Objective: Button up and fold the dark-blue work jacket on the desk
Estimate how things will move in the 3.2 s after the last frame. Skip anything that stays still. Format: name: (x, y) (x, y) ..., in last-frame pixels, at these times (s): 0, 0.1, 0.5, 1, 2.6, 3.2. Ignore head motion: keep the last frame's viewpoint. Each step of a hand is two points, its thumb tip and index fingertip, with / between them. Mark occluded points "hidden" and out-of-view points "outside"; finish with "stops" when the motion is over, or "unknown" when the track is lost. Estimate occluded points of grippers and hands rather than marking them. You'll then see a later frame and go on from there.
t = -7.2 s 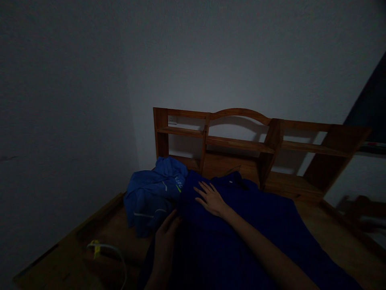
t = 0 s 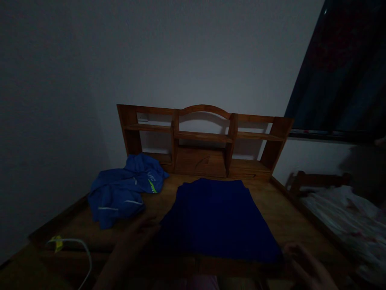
dark-blue work jacket: (217, 219) (217, 219) (220, 221) (224, 219) (222, 222) (206, 239)
left hand: (157, 227)/(159, 217) (162, 217)/(168, 209) (216, 193)/(212, 182) (214, 189)/(214, 177) (208, 185)/(211, 178) (217, 191)/(219, 191)
right hand: (287, 257)/(284, 250) (285, 244)/(283, 232) (240, 187)/(246, 185) (251, 189)/(249, 188) (249, 204)/(246, 194) (239, 227)/(217, 201)

